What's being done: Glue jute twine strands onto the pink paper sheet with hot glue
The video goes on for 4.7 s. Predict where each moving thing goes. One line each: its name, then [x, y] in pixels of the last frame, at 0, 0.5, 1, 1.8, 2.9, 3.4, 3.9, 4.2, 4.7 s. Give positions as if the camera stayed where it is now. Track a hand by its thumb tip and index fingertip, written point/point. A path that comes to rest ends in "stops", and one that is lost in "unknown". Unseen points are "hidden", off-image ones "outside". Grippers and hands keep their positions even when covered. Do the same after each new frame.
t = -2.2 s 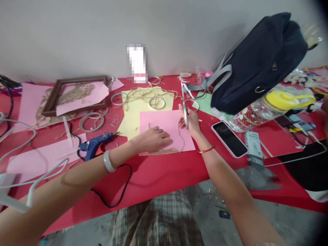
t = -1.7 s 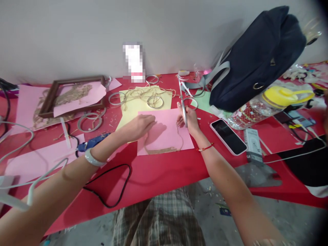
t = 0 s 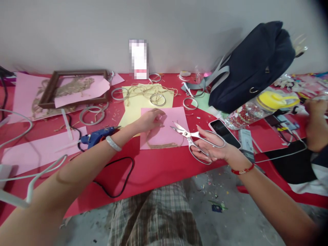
silver scissors: [194, 139] [186, 129] [220, 96] [188, 137] [177, 124] [174, 104] [180, 98] [188, 116] [186, 139]
left hand: [163, 125]/[165, 117] [164, 116]/[163, 113] [154, 116]/[156, 117] [149, 148]/[144, 126] [147, 146]/[145, 125] [153, 134]/[152, 121] [154, 124]/[159, 123] [152, 126]/[155, 118] [155, 146]/[153, 115]
right hand: [195, 126]/[198, 152] [189, 116]/[189, 140] [233, 84]/[212, 113] [189, 125]/[191, 152] [178, 113]/[180, 133] [179, 89]/[173, 114] [194, 87]/[183, 116] [185, 116]/[189, 127] [191, 143]/[194, 139]

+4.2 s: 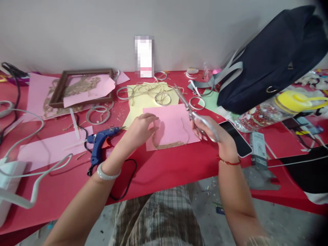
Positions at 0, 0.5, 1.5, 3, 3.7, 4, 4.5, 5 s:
silver scissors: [195, 118] [192, 141] [187, 142] [183, 145] [202, 142] [186, 158] [181, 157] [180, 152]
left hand: [156, 127]/[159, 118] [159, 147]/[157, 115] [157, 145]/[153, 114] [157, 146]/[157, 114] [154, 121]/[155, 118] [151, 130]/[151, 128] [151, 130]/[153, 128] [149, 125]/[151, 126]
right hand: [192, 118]/[195, 129] [196, 146]/[200, 141] [191, 147]/[196, 143] [186, 150]/[194, 149] [192, 146]/[201, 145] [192, 164]/[197, 158] [186, 160]/[192, 153] [185, 154]/[189, 150]

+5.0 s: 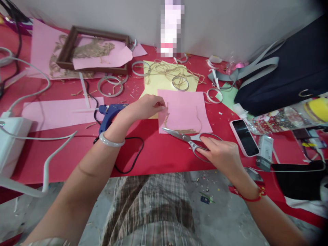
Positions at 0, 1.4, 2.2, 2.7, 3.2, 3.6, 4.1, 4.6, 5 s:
silver scissors: [191, 140] [220, 134] [213, 120] [198, 122] [215, 132] [204, 123] [190, 119] [225, 93] [222, 102]
left hand: [164, 107]/[165, 109] [177, 124]/[177, 103] [176, 127]/[177, 104] [175, 126]/[175, 101] [175, 126]/[174, 101] [175, 126]/[174, 100] [175, 125]/[168, 88] [175, 121]/[184, 119] [175, 114]/[175, 101]
right hand: [197, 143]/[200, 140] [219, 130]/[217, 142] [213, 110]/[210, 129] [200, 113]/[199, 132] [218, 123]/[214, 138] [206, 114]/[201, 134] [190, 109]/[188, 124] [222, 100]/[225, 106] [222, 109]/[228, 106]

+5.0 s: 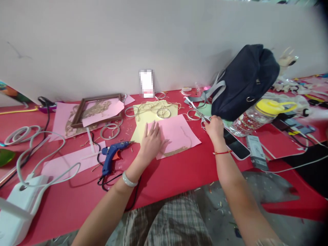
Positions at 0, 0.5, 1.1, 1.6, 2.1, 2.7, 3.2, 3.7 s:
left hand: [166, 139]/[163, 128] [152, 125]/[152, 126] [161, 152]/[156, 129] [161, 154]/[156, 129] [160, 153]/[156, 129] [160, 153]/[156, 129] [162, 155]/[156, 129] [163, 157]/[156, 129]
right hand: [205, 123]/[209, 119] [180, 125]/[180, 124] [167, 131]/[162, 131] [165, 135]/[158, 131] [167, 145]/[161, 140] [164, 149]/[159, 135] [164, 142]/[164, 145] [172, 133]/[173, 135]

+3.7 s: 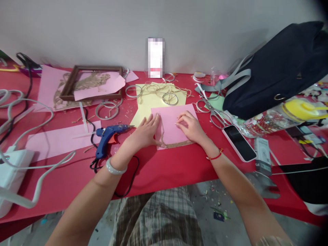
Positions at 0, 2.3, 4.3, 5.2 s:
silver scissors: [214, 113] [209, 106] hidden [181, 99]
left hand: [162, 147]/[159, 116] [139, 97]/[135, 95] [177, 30]/[161, 35] [169, 52]/[169, 58]
right hand: [176, 123]/[177, 125] [208, 110]/[211, 108] unknown

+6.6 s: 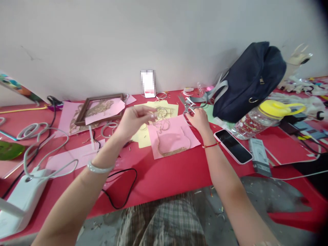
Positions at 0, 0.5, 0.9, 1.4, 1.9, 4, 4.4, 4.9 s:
silver scissors: [189, 109] [199, 116] [200, 118] stops
pink paper sheet with glued twine outline: [172, 137] [172, 137] [167, 140] [166, 137] stops
short jute twine strand: [160, 114] [169, 139] [172, 130] [173, 143] [169, 147] [177, 132] [183, 131] [181, 130]
left hand: [157, 117]/[156, 114] [166, 137]/[166, 137] [168, 125]/[164, 123] [162, 142]/[164, 143] [159, 146]/[162, 148] [136, 163]/[137, 165] [156, 152]/[156, 134] [138, 225]/[142, 192]
right hand: [186, 114]/[189, 115] [201, 112]/[202, 114] [170, 138]/[169, 140] [179, 138]/[179, 134] [174, 146]/[176, 147] [181, 131]/[184, 132] [185, 127]/[188, 132] [183, 127]/[188, 131]

